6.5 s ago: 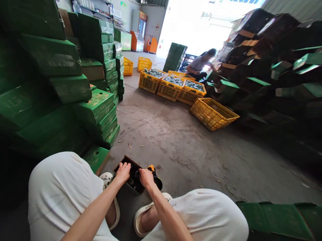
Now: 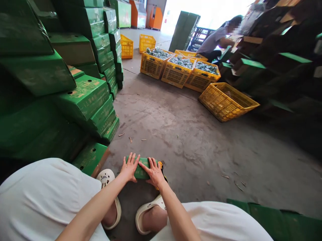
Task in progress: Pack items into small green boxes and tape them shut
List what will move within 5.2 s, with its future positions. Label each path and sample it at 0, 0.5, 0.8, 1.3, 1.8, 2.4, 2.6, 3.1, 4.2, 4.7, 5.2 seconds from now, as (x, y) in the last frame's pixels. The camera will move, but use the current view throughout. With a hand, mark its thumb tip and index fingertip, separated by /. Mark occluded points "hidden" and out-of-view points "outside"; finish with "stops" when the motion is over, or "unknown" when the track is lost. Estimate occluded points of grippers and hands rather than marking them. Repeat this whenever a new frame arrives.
orange tape dispenser: (161, 170) (160, 176) (160, 176) (160, 152) (143, 164) stops
left hand: (134, 182)/(139, 156) (135, 182)/(139, 159) (136, 182)/(139, 158) (135, 181)/(139, 158) (137, 181)/(140, 161) (122, 157)/(124, 154) (127, 160)/(127, 162) (132, 157)/(131, 163) unknown
right hand: (149, 183)/(140, 162) (158, 165)/(158, 168) (155, 171)/(155, 176) (158, 149)/(158, 156) (138, 162)/(146, 165) (140, 164)/(147, 166) stops

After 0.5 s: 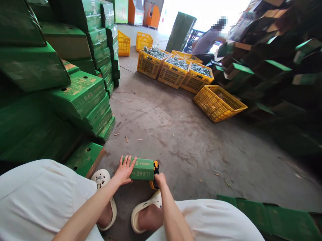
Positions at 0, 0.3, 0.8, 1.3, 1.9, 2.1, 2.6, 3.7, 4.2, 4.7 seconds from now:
small green cardboard box: (141, 169) (141, 169) (140, 168) (140, 172) (135, 171) stops
orange tape dispenser: (155, 174) (156, 174) (157, 151) (139, 163) stops
left hand: (132, 180)/(136, 157) (132, 180)/(136, 157) (131, 180)/(136, 157) (134, 180)/(137, 160) (119, 156)/(121, 153) (124, 159)/(124, 161) (129, 156)/(128, 162) unknown
right hand: (154, 163)/(154, 166) (152, 170)/(151, 174) (156, 148)/(155, 155) (135, 161)/(143, 164) (137, 163)/(144, 165) stops

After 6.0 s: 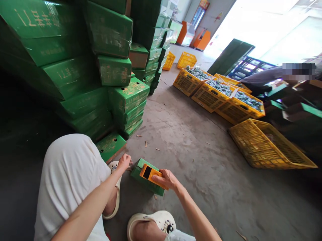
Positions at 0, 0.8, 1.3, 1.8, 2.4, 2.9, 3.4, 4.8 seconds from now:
orange tape dispenser: (153, 176) (148, 172) (149, 172) (150, 173) (150, 172) (150, 173) (145, 169) (159, 183)
right hand: (152, 177)/(159, 180) (148, 171)/(156, 176) (149, 170)/(157, 176) (149, 171)/(157, 176) (149, 170)/(156, 176) (148, 171)/(156, 177) (142, 167)/(152, 172) (157, 181)/(163, 185)

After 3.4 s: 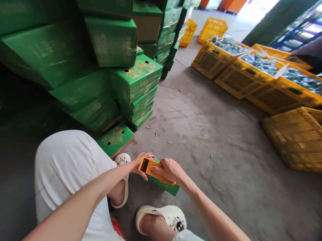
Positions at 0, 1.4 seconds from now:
orange tape dispenser: (155, 170) (171, 184)
right hand: (152, 168)/(163, 174) (168, 183)/(176, 187)

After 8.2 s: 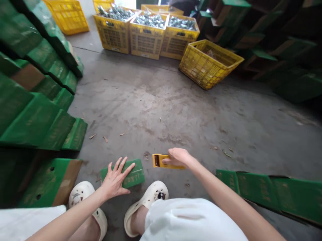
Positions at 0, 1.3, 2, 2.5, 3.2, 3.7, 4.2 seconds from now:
small green cardboard box: (124, 175) (110, 181) (110, 181) (117, 175) (114, 167) (121, 172) (118, 171)
orange tape dispenser: hidden (123, 183) (146, 183) (146, 181) (137, 178) (133, 170) (155, 175)
left hand: (130, 186)/(135, 161) (113, 173)/(113, 174) (99, 161)/(102, 163) (111, 161)/(112, 163) (120, 181)/(113, 158) (121, 175)/(113, 156) (117, 173)/(111, 155)

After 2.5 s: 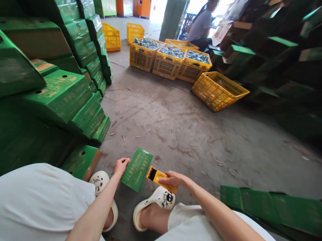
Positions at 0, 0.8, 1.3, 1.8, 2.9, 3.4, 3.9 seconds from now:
small green cardboard box: (137, 169) (137, 162) (140, 167) (138, 166) (134, 159) (138, 167) (138, 165)
orange tape dispenser: (161, 179) (155, 175) (153, 167) (170, 175) (155, 170) (146, 163) hidden
left hand: (130, 158)/(129, 160) (137, 177)/(132, 155) (137, 171)/(131, 155) (134, 168)/(129, 154) (134, 176)/(133, 156) (135, 172)/(132, 158) (136, 181)/(130, 161)
right hand: (159, 180)/(165, 184) (153, 175)/(159, 181) (150, 168)/(157, 170) (169, 178)/(175, 179) (152, 172)/(159, 174) (143, 164)/(150, 166) unknown

